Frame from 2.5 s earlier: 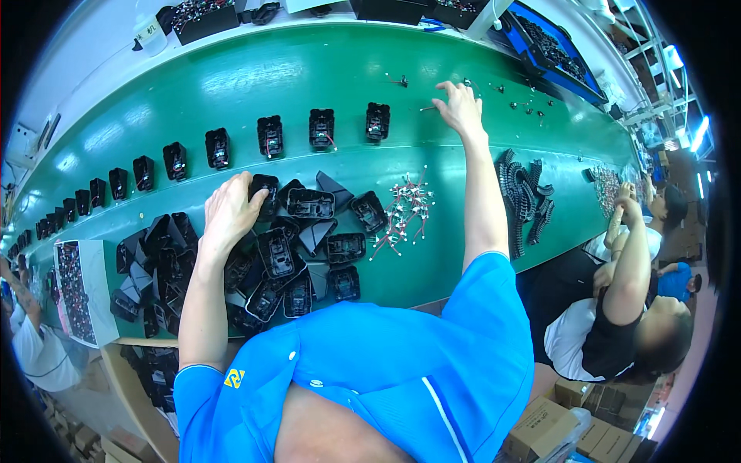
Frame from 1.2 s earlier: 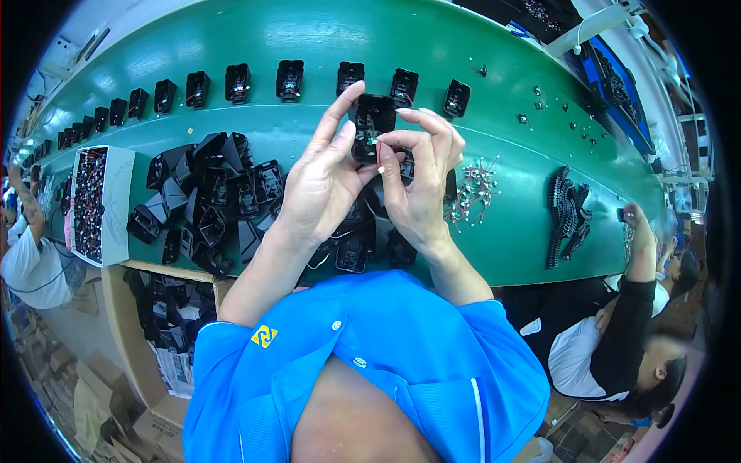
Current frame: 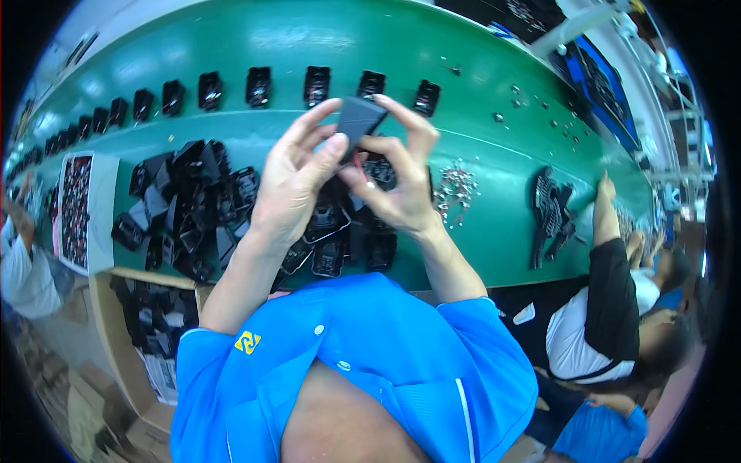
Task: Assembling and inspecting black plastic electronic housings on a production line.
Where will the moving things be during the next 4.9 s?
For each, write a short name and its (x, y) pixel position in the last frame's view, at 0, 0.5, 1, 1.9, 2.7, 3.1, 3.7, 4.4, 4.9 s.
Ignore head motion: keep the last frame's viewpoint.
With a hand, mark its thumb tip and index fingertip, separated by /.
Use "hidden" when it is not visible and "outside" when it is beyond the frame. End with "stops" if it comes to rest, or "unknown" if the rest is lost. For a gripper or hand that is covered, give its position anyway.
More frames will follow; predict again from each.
black plastic housing: (359, 125) (475, 112) (455, 110) stops
black plastic housing: hidden hidden (274, 177) (226, 131) (336, 146) (325, 145) (332, 139) (361, 166) (358, 153)
small component with red wire: (498, 117) (498, 117) (498, 117) (515, 133) (423, 154) (346, 178) (319, 174) (372, 209) (379, 185)
left hand: (356, 154)/(350, 112) (283, 171)/(280, 146) (280, 177)/(277, 167) (219, 122)/(247, 96) (306, 149)/(328, 111) (303, 144)/(316, 119) (307, 149)/(321, 128) (328, 160)/(345, 139) (325, 151)/(341, 138)
right hand: (345, 173)/(358, 154) (462, 129)/(470, 116) (478, 123)/(483, 111) (474, 110)/(475, 105) (341, 176)/(346, 179) (338, 176)/(344, 181) (355, 174)/(360, 185) (371, 181)/(378, 176) (352, 189)/(358, 171)

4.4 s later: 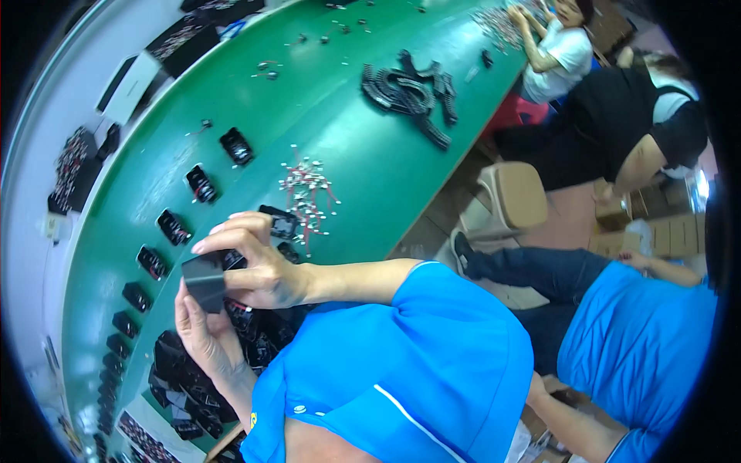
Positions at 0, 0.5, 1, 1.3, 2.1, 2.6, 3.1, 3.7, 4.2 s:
black plastic housing: (205, 281) (188, 281) (250, 114) (261, 117) (253, 133) stops
black plastic housing: (228, 252) (228, 252) (228, 252) (228, 252) (229, 250) (176, 246) (196, 249) (207, 273) (240, 256)
small component with red wire: (230, 302) (193, 306) hidden hidden hidden hidden hidden hidden hidden
small component with red wire: (272, 75) (272, 75) (272, 75) (272, 75) (271, 78) (207, 199) hidden hidden hidden
left hand: (188, 301)/(187, 274) (187, 294)/(188, 272) (207, 284)/(191, 266) (227, 269)/(211, 250) (220, 254)/(216, 244) (179, 260)/(174, 240) (176, 271)/(185, 250) (210, 300)/(198, 267) (249, 290)/(210, 254)
right hand: (217, 284)/(210, 282) (223, 293)/(208, 286) (277, 124)/(271, 110) (286, 126)/(281, 113) (273, 81)/(274, 76) (224, 209)/(224, 206) (209, 265)/(211, 268) (230, 284)/(231, 284) (244, 266)/(227, 256)

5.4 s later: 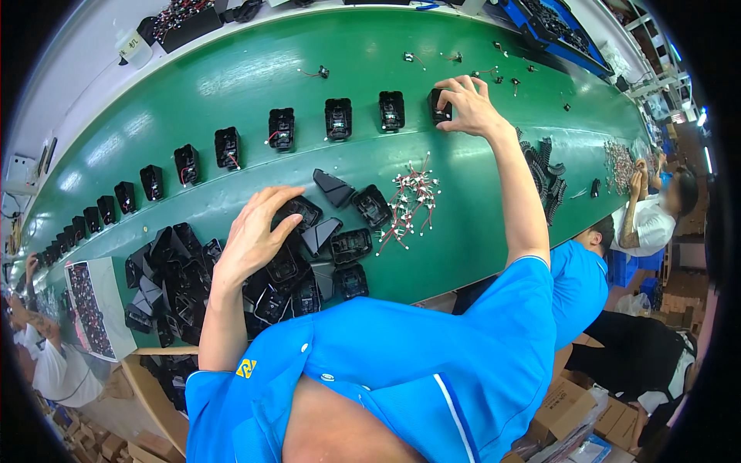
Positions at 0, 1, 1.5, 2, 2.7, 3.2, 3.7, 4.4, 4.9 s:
black plastic housing: (440, 106) (416, 104) stops
black plastic housing: (300, 214) (173, 169) (213, 212) (234, 244) (262, 226) (316, 209) (269, 183) (455, 105) (449, 106)
small component with red wire: (322, 72) (251, 82) hidden hidden (271, 252) (331, 235) (279, 218) (397, 143) (447, 117)
left hand: (298, 219)/(300, 192) (182, 179)/(186, 151) (205, 240)/(231, 195) (212, 268)/(235, 233) (246, 250)/(249, 205) (300, 247)/(278, 189) (261, 211)/(253, 173) (298, 222)/(300, 183) (324, 202)/(324, 187)
right hand: (443, 122)/(446, 107) (263, 103)/(259, 102) (238, 309)/(238, 311) (277, 299)/(279, 305) (284, 253)/(286, 257) (307, 216)/(306, 214) (282, 223)/(283, 208) (457, 122)/(459, 112) (471, 80)/(467, 74)

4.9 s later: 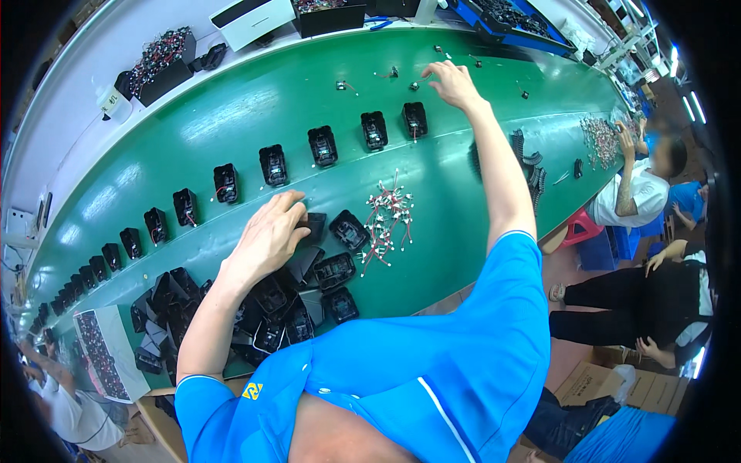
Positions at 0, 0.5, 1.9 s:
black plastic housing: (309, 228) (242, 236) (250, 226)
left hand: (302, 231)/(300, 218) (247, 244)/(243, 201) (245, 255)/(225, 210)
right hand: (430, 89)/(426, 83) (419, 87)/(416, 85) (266, 241)/(252, 238)

